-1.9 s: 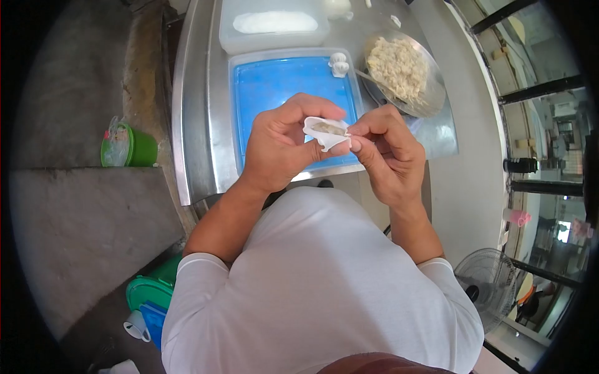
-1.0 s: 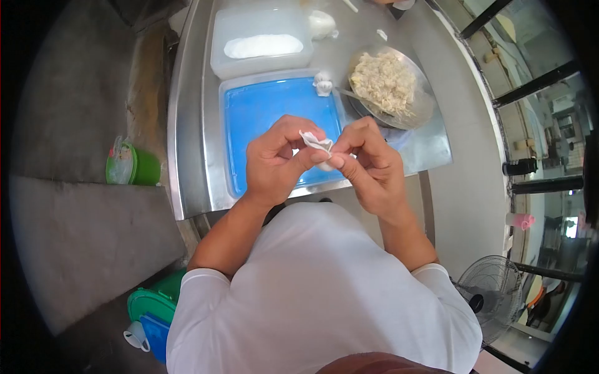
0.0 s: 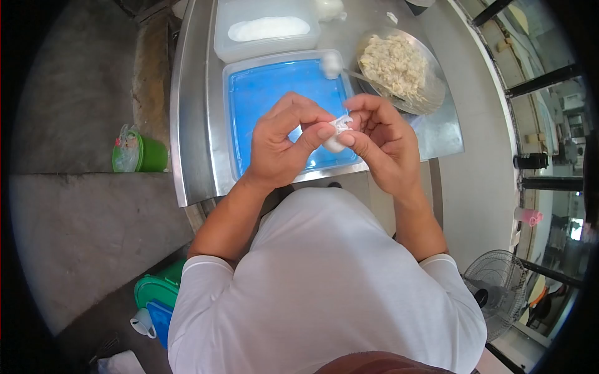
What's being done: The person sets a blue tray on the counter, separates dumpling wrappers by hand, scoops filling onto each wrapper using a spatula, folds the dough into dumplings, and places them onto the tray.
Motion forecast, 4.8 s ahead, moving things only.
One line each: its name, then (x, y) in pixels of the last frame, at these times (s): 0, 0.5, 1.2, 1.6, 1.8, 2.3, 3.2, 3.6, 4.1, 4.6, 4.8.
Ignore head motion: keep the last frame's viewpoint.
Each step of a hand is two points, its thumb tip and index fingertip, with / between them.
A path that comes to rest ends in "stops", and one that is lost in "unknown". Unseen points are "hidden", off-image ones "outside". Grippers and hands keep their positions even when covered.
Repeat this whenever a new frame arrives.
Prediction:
white pleated dumpling: (338, 134) (335, 147) (333, 126) (343, 131) (352, 128) (339, 118) (336, 81) stops
left hand: (331, 129)/(330, 121) (330, 137)/(331, 125) (332, 131)/(334, 108) (343, 131)/(345, 114) (354, 128)/(352, 111) (330, 111)/(349, 112) (338, 76)/(339, 67) (343, 80)/(330, 64) (243, 20)/(228, 14) (261, 29)/(257, 19) (263, 27)/(261, 17)
right hand: (346, 132)/(346, 124) (342, 140)/(341, 133) (345, 122)/(347, 133) (359, 117)/(357, 136) (370, 112)/(366, 132) (392, 106)/(389, 118) (368, 125)/(373, 132) (362, 122)/(367, 128) (367, 120)/(371, 127) (369, 134)/(374, 141) (370, 137)/(374, 144)

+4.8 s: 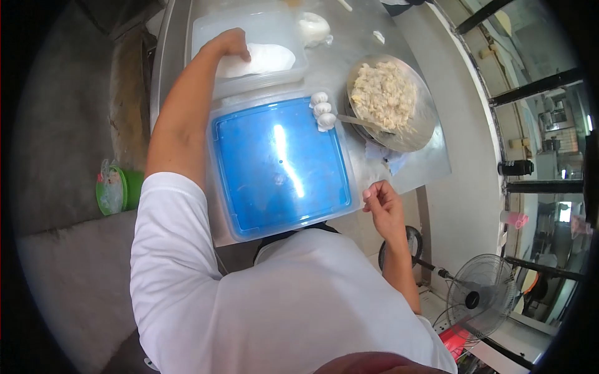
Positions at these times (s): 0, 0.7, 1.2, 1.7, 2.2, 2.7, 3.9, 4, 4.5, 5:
stack of white dumpling wrappers: (256, 60) (319, 153) (304, 217) (273, 208) (255, 220) (265, 225) (273, 239) (271, 237) (268, 235) (270, 229)
left hand: (243, 58)/(241, 46) (301, 156)/(287, 132) (272, 191)/(276, 175) (248, 196)/(241, 180) (251, 203)/(251, 185) (260, 205)/(262, 188) (275, 215)/(277, 190) (274, 219)/(277, 191) (273, 217)/(274, 191) (270, 214)/(272, 189)
right hand: (366, 188)/(370, 193) (324, 130)/(309, 118) (310, 205)/(286, 192) (304, 158)/(304, 148) (268, 209)/(274, 198) (274, 207)/(281, 199) (292, 203)/(296, 188) (289, 203)/(292, 187) (286, 203)/(286, 189) (292, 186)/(292, 181)

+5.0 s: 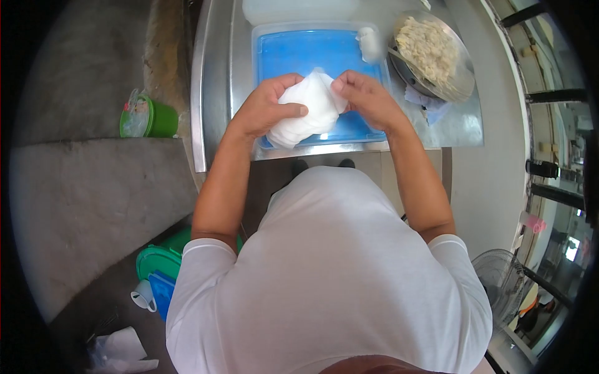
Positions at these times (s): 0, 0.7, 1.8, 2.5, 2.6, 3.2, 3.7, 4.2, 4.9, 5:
stack of white dumpling wrappers: (307, 109) (308, 91) (303, 84) stops
white dumpling wrapper: (328, 90) (424, 110) (453, 127) (460, 116) (458, 115) (454, 118) (459, 119) (460, 123) (464, 118) (464, 116)
flat metal spatula: (408, 65) (408, 65) (430, 69) (449, 111) (441, 100) (428, 83) (446, 108) (454, 118) (425, 79) (404, 64)
left hand: (307, 108)/(313, 89) (305, 87)/(296, 66) (419, 66)/(426, 61) (436, 107)/(449, 108) (434, 99)/(443, 98) (420, 76)/(424, 74) (439, 106)/(446, 104) (443, 115)/(456, 114) (427, 83)/(427, 74) (452, 99)/(446, 89)
right hand: (333, 91)/(333, 89) (440, 103)/(426, 93) (468, 121)/(456, 114) (474, 111)/(464, 101) (473, 111)/(461, 102) (469, 112)/(458, 103) (474, 115)/(463, 107) (477, 118)/(463, 108) (477, 114)/(466, 104) (477, 113)/(465, 103)

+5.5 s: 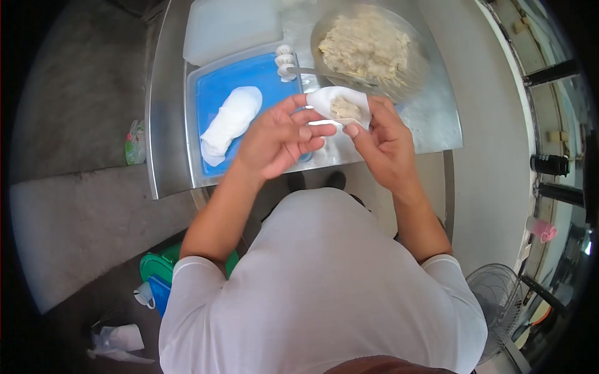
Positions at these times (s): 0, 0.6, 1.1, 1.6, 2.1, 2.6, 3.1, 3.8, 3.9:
white dumpling wrapper: (340, 107) (204, 148) (175, 154) (187, 152) (229, 146) (237, 141) (205, 158) (214, 164) (217, 164)
left hand: (307, 125)/(319, 97) (222, 170)/(217, 131) (189, 165)/(177, 137) (207, 151)/(182, 123) (254, 155)/(255, 124) (259, 149)/(253, 125) (226, 171)/(210, 140) (238, 178)/(230, 144) (238, 181)/(232, 146)
right hand: (352, 130)/(357, 92) (223, 166)/(221, 125) (196, 169)/(190, 139) (203, 165)/(196, 154) (235, 127)/(233, 112) (250, 150)/(250, 141) (244, 172)/(241, 138) (243, 166)/(241, 151) (250, 171)/(244, 158)

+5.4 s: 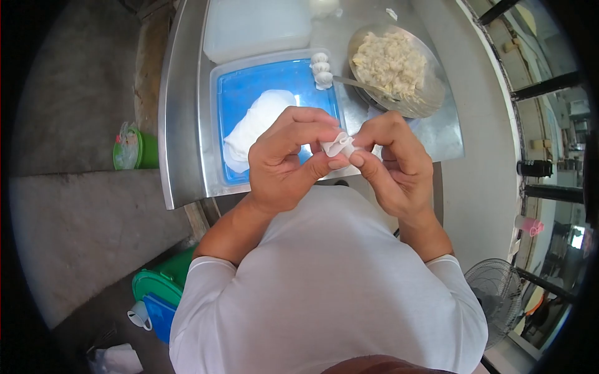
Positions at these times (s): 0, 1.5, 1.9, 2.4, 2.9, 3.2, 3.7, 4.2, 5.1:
white dumpling wrapper: (339, 146) (324, 129) (323, 124) (315, 94) (326, 90) stops
left hand: (340, 159)/(333, 129) (318, 128)/(322, 109) (324, 129)/(324, 106) (316, 101)/(314, 84) (327, 92)/(329, 79) (328, 93)/(321, 78) (228, 119)/(224, 105) (250, 116)/(244, 109) (252, 122)/(258, 105)
right hand: (352, 155)/(358, 141) (336, 116)/(337, 131) (335, 111)/(337, 128) (353, 113)/(350, 119) (355, 126)/(354, 131) (351, 125)/(352, 127) (273, 102)/(268, 96) (269, 115)/(274, 107) (268, 117)/(276, 109)

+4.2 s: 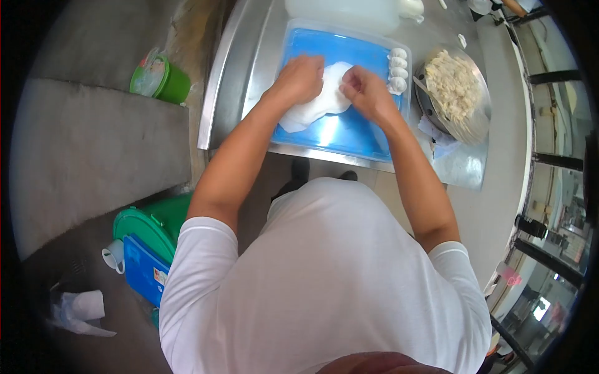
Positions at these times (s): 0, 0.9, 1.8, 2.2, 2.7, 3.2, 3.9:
stack of white dumpling wrappers: (318, 97) (321, 100) (318, 91) (324, 73) stops
white dumpling wrapper: hidden (340, 77) (373, 81) (444, 147) (449, 167) (452, 164) (453, 156)
flat metal spatula: (430, 93) (430, 93) (430, 93) (430, 93) (452, 118) (446, 97) (445, 108)
left hand: (319, 79)/(315, 70) (322, 86)/(333, 72) (309, 75)/(311, 60) (436, 94)/(449, 80) (444, 113)/(442, 112) (435, 94)/(442, 93) (435, 99)/(442, 99)
right hand: (343, 86)/(348, 81) (341, 88)/(350, 83) (371, 80)/(370, 70) (451, 140)/(445, 129) (464, 165)/(454, 156) (465, 162)/(454, 156) (470, 157)/(461, 146)

